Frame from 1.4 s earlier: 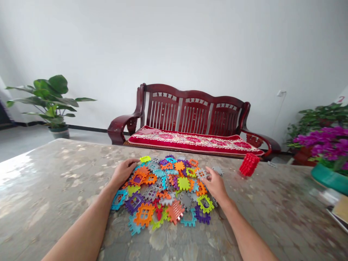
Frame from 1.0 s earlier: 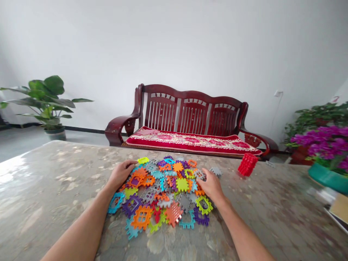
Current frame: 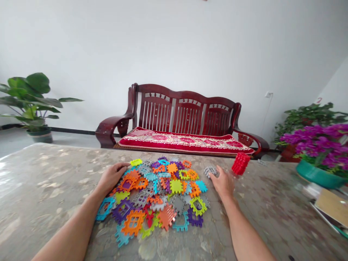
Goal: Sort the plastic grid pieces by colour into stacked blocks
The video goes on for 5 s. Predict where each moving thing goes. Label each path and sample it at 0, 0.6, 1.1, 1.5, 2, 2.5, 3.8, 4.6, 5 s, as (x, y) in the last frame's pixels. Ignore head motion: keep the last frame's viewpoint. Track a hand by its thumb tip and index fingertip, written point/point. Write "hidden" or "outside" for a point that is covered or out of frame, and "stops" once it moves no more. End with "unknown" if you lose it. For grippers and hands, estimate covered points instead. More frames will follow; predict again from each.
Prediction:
grey toothed plastic piece: (204, 202) (204, 202) (204, 202) (205, 200) (208, 193) (200, 177) (201, 171) (208, 171) (208, 171)
right hand: (211, 173)/(217, 166) (208, 172)/(212, 165) (196, 185)/(193, 181) (209, 199)/(209, 201) (214, 187)/(206, 181) (208, 182)/(201, 174) (204, 176)/(202, 163) (180, 214)/(170, 198) (162, 214)/(162, 207)

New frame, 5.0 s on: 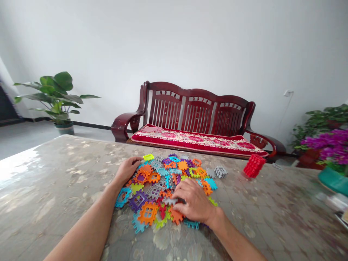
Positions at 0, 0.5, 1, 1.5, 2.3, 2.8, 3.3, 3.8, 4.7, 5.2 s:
grey round gear piece: (170, 201) (189, 179) (199, 176) (199, 175) (221, 170) stops
grey lattice grid piece: (156, 191) (156, 191) (156, 191) (156, 191) (156, 191) (156, 191) (156, 191) (156, 191) (154, 190) (177, 172)
right hand: (174, 208)/(174, 202) (194, 173)/(192, 174) (202, 177)/(202, 170) (201, 179)/(201, 171) (221, 171)/(228, 165) (220, 174)/(230, 165) (220, 176)/(215, 165) (205, 174)/(201, 169) (164, 191)/(161, 186) (179, 170)/(178, 164)

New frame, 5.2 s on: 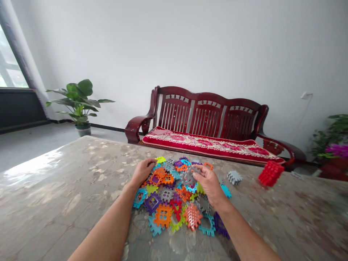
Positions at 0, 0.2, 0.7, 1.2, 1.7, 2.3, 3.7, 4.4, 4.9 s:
grey lattice grid piece: (191, 175) (205, 176) (208, 177) (209, 176) (235, 174) (235, 175) (236, 175) hidden hidden
grey square grid piece: hidden hidden hidden (204, 180) (204, 180) (204, 180) (205, 180) (235, 174) (235, 175)
blue square frame piece: (190, 186) (205, 186) (208, 189) stops
right hand: (193, 173)/(192, 168) (208, 171)/(207, 166) (212, 178)/(209, 171) (211, 181)/(210, 169) (238, 175)/(245, 169) (233, 178)/(243, 170) (207, 185)/(204, 174) (237, 173)/(245, 169) (233, 175)/(245, 169)

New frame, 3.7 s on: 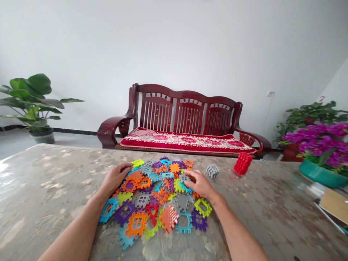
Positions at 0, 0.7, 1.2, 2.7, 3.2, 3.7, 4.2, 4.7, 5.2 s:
grey square grid piece: (185, 178) (213, 168) stops
grey window grid piece: (142, 200) (142, 200) (142, 200) (148, 191) (190, 174) (188, 175) stops
right hand: (186, 183)/(183, 173) (214, 168)/(222, 162) (212, 169)/(222, 162) (153, 185)/(150, 189) (195, 167)/(191, 168) (196, 173)/(192, 168) (183, 176)/(189, 172) (188, 177)/(189, 172) (183, 177)/(187, 171)

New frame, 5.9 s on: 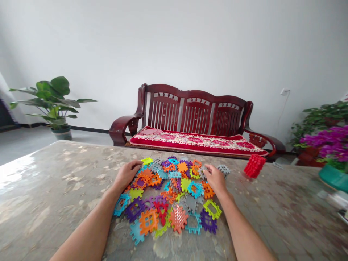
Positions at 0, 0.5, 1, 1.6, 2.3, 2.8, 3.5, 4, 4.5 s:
grey window grid piece: (204, 171) (204, 172) (223, 167) (222, 168) (224, 168) (224, 168) hidden hidden hidden
grey solid toothed piece: hidden hidden (208, 174) (208, 174) (206, 173) (206, 169) (223, 167) stops
right hand: (205, 170)/(204, 166) (203, 177)/(205, 166) (223, 168)/(227, 160) (223, 166)/(224, 160) (205, 176)/(207, 165) (207, 173)/(208, 163) (224, 166)/(229, 159) (235, 167)/(239, 162) (225, 162)/(227, 157)

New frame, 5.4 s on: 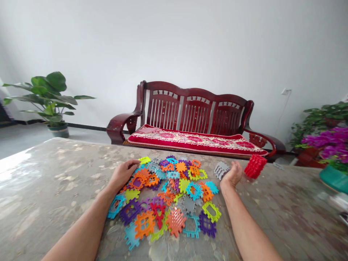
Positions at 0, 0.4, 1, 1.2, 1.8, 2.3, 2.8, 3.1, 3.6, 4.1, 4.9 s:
grey window grid piece: (153, 167) (153, 167) (153, 167) (152, 169) (156, 171) (169, 164) (191, 176) (191, 176) (192, 176) (224, 163) (218, 166)
left hand: (138, 165)/(141, 164) (139, 164)/(143, 164) (139, 163)/(143, 160) (141, 163)/(146, 163) (142, 166)/(146, 168) stops
right hand: (236, 165)/(237, 160) (205, 163)/(200, 159) (151, 163)/(153, 158) (154, 170)/(154, 165) (159, 178)/(152, 165) (169, 170)/(165, 156) (196, 180)/(194, 168) (194, 182)/(193, 170) (192, 181)/(190, 173) (225, 164)/(229, 157) (213, 166)/(210, 160)

